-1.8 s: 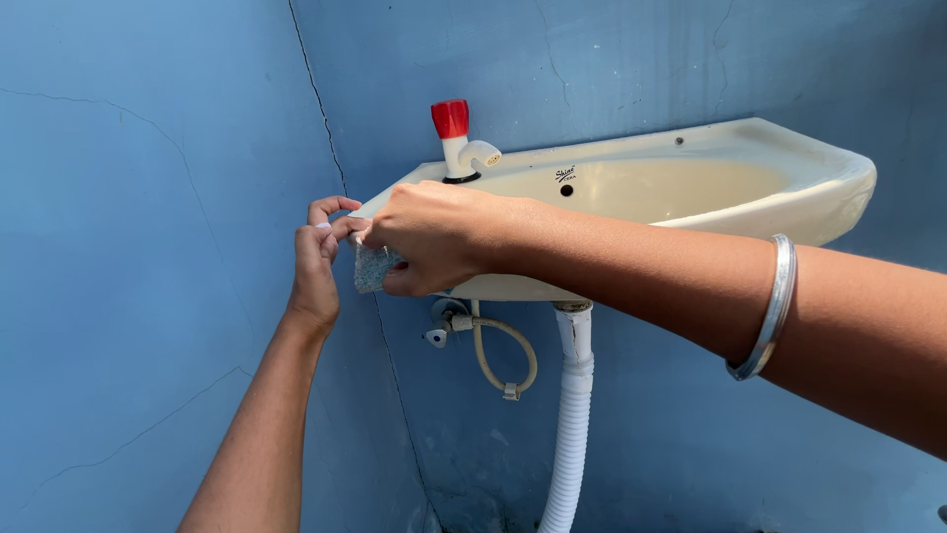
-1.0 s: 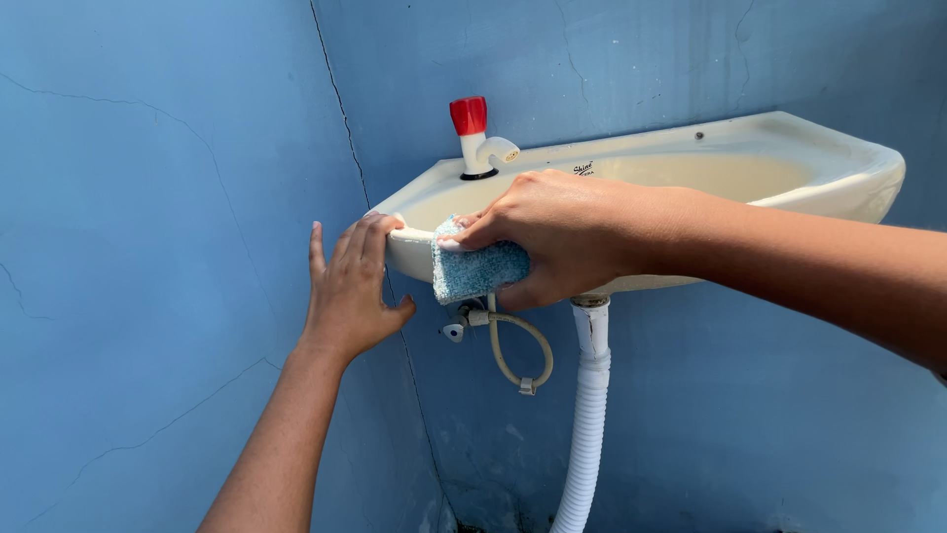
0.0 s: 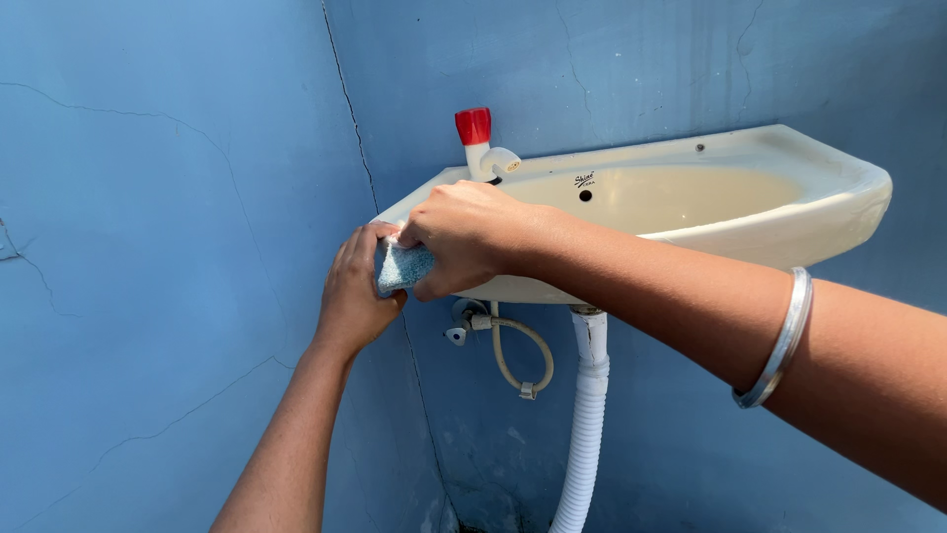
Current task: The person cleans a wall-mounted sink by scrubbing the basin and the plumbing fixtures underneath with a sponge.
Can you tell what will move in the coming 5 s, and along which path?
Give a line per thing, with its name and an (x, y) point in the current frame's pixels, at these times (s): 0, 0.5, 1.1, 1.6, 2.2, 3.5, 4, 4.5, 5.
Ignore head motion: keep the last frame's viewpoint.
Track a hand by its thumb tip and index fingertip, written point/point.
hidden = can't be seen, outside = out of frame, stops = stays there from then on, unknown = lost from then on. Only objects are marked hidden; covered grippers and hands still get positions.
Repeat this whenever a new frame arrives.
blue-green scrub sponge: (402, 266) (429, 265) (442, 262) (462, 271) (427, 268) (427, 268) (402, 269) (568, 255) (497, 263)
left hand: (402, 296)/(396, 235) (391, 293)/(395, 236) (381, 290)/(394, 236) (372, 293)/(390, 238) (376, 295)/(391, 237) (371, 298)/(394, 238) (384, 300)/(390, 237) (403, 309)/(404, 240) (404, 325)/(398, 244)
right hand: (429, 297)/(412, 257) (459, 292)/(447, 258) (469, 289)/(458, 250) (488, 295)/(447, 252) (454, 292)/(425, 248) (455, 293)/(427, 250) (395, 314)/(401, 248) (592, 270)/(567, 222) (517, 281)/(520, 241)

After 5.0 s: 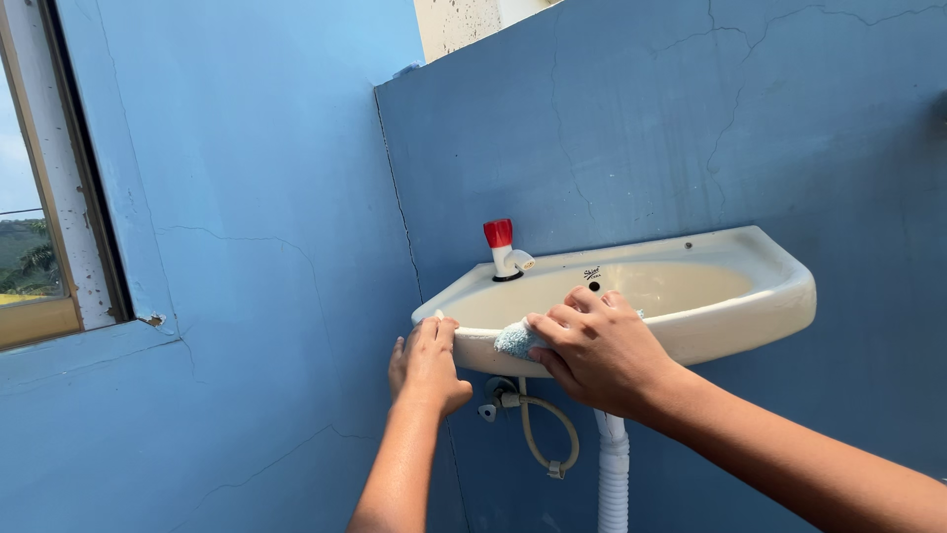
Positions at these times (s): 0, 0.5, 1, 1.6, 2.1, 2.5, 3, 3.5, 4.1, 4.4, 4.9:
blue-green scrub sponge: (521, 339) (539, 337) (571, 356) (499, 372) (508, 388) (482, 386) (499, 377) (529, 388) (520, 379) (496, 391) (558, 384)
left hand: (454, 386)/(450, 321) (456, 381)/(451, 318) (459, 384)/(447, 315) (490, 454)/(467, 413) (485, 389)/(495, 380) (481, 405)/(479, 396) (475, 391)/(489, 387) (461, 396)/(474, 386) (464, 390)/(476, 382) (468, 392)/(476, 384) (490, 387)/(498, 370)
right hand: (535, 353)/(539, 322) (548, 364)/(548, 316) (584, 412)/(556, 357) (491, 392)/(500, 355) (501, 400)/(507, 391) (476, 393)/(491, 392) (492, 374)/(499, 383) (512, 409)/(513, 397) (510, 390)/(510, 365) (496, 400)/(490, 380) (549, 379)/(560, 373)

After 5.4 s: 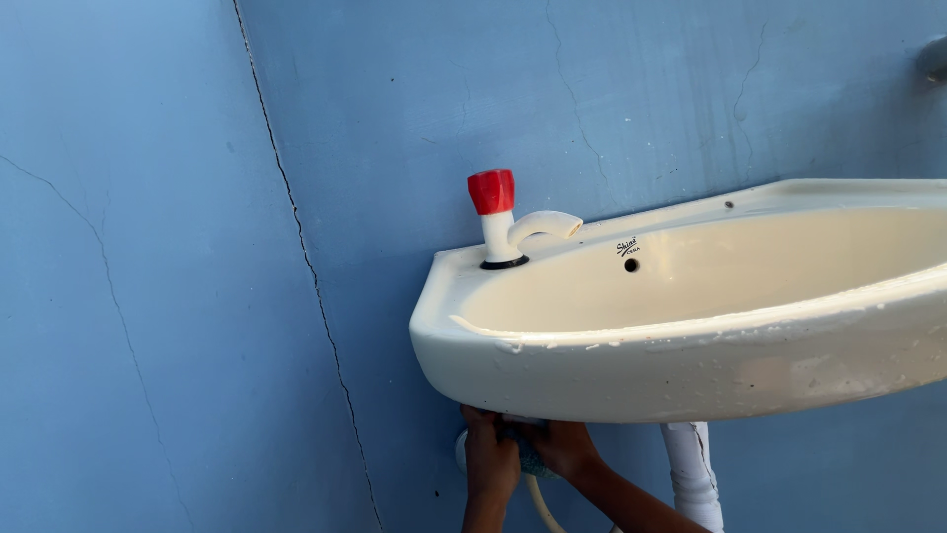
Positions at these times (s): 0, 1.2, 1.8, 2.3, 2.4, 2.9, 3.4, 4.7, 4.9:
blue-green scrub sponge: (528, 447) (582, 473) (578, 473) (580, 471) (598, 498) (551, 440) outside (521, 521) (574, 520)
left hand: (503, 445)/(484, 398) (510, 461)/(505, 400) (505, 456)/(510, 429) (511, 451)/(511, 422) (512, 448)/(512, 419) (522, 445)/(519, 419) (513, 456)/(516, 427) (512, 461)/(509, 433) (512, 461)/(511, 434)
right hand: (514, 424)/(520, 405) (566, 474)/(564, 440) (574, 462)/(582, 444) (570, 444)/(576, 451) (597, 457)/(581, 472) (545, 445)/(553, 422) (556, 527)/(545, 525) (519, 503)/(536, 489) (558, 519)/(578, 497)

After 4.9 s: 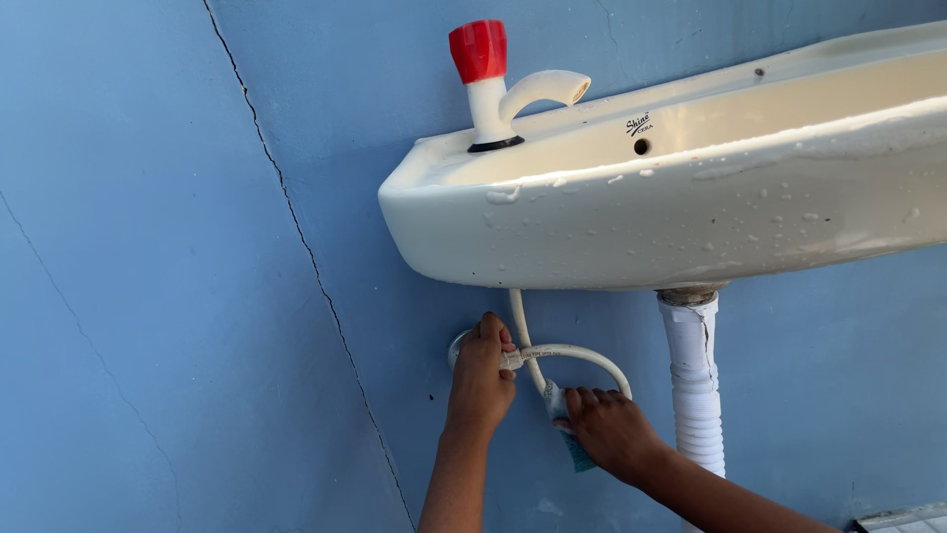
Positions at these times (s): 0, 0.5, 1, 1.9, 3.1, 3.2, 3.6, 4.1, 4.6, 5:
blue-green scrub sponge: (568, 426) (518, 411) (543, 429) (532, 454) (547, 368) (557, 369) (559, 442) (566, 391) (535, 433) (537, 352)
left hand: (508, 370)/(508, 343) (518, 334)/(495, 343) (517, 327)/(502, 354) stops
right hand: (552, 426)/(572, 406) (516, 392)/(511, 381) (554, 458)/(562, 433) (524, 440)/(534, 419) (566, 372)/(551, 330) (562, 366)/(556, 329) (570, 424)/(572, 420) (571, 375)/(574, 365) (553, 424)/(536, 421) (564, 373)/(548, 334)

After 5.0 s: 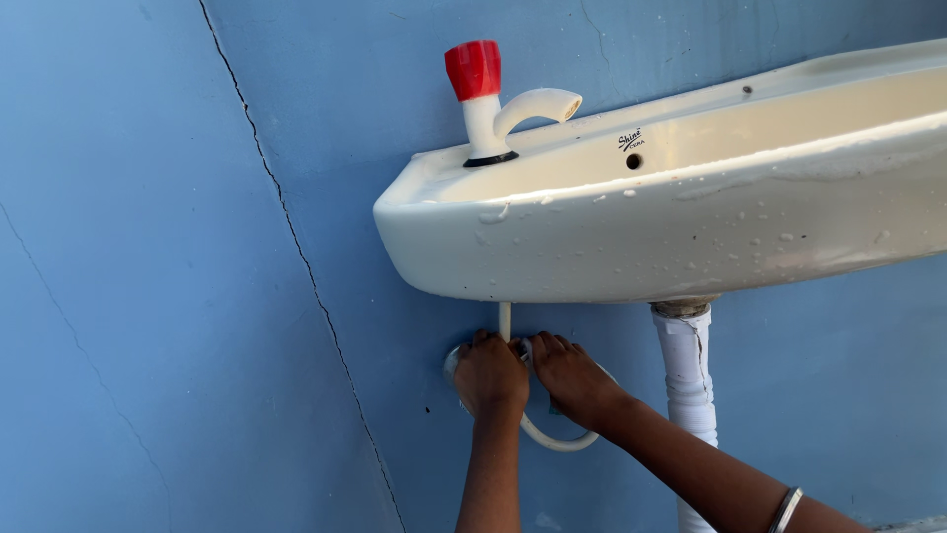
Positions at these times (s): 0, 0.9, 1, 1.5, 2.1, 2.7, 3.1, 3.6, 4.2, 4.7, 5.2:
blue-green scrub sponge: (536, 364) (560, 382) (564, 382) (527, 457) (607, 476) (558, 457) (541, 493) (537, 388) (540, 382) (529, 392) (539, 398)
left hand: (514, 338)/(502, 360) (513, 340)/(501, 362) (513, 338)/(500, 360) (514, 337)/(501, 358) (513, 341)/(500, 362) (511, 335)/(499, 357) (513, 340)/(501, 364) (504, 339)/(498, 357) (504, 338)/(499, 362) (497, 337)/(495, 350) (494, 327)/(491, 341)
right hand: (563, 386)/(546, 346) (565, 382)/(561, 347) (557, 383)/(539, 356) (532, 439)/(528, 440) (595, 401)/(612, 409) (564, 411)/(554, 435) (540, 417)/(530, 442) (526, 381)/(532, 344) (518, 354)/(528, 340) (535, 392)/(525, 355) (539, 393)/(532, 360)

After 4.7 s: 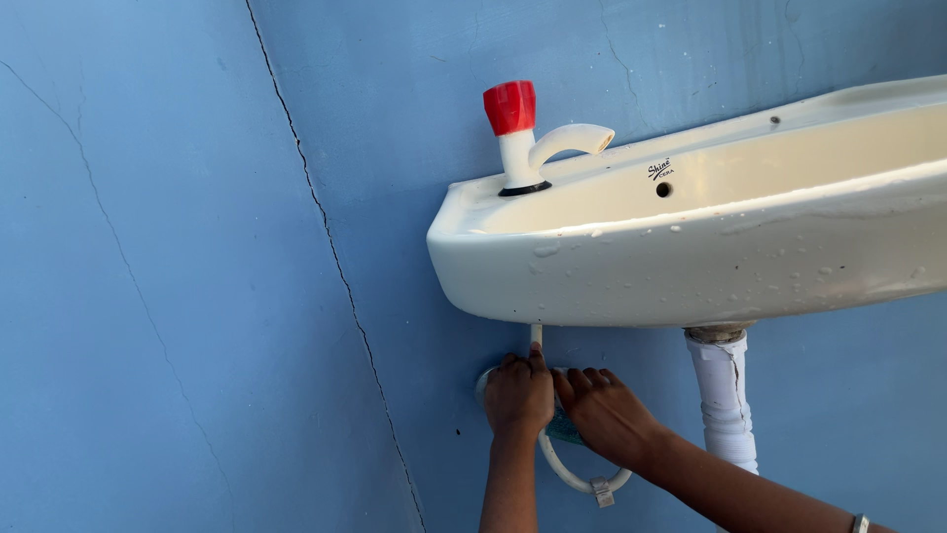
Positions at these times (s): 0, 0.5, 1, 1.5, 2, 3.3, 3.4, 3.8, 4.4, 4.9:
blue-green scrub sponge: (565, 415) (575, 421) (600, 423) (586, 412) (564, 432) (577, 425) (585, 405) (549, 432) (522, 387) (528, 459)
left hand: (533, 359)/(531, 371) (531, 348)/(526, 362) (516, 337)/(530, 372) (525, 339)/(536, 367) (523, 337)/(532, 363) (481, 352)/(501, 347) (467, 371)/(476, 359) (468, 420)/(442, 405) (431, 409)/(413, 400) (432, 396)/(440, 375)
right hand: (571, 414)/(561, 377) (575, 415)/(567, 382) (611, 416)/(585, 373) (573, 389)/(567, 382) (572, 421)/(556, 392) (581, 421)/(552, 402) (592, 404)/(565, 373) (524, 410)/(515, 400) (496, 378)/(485, 369) (491, 444)/(482, 434)

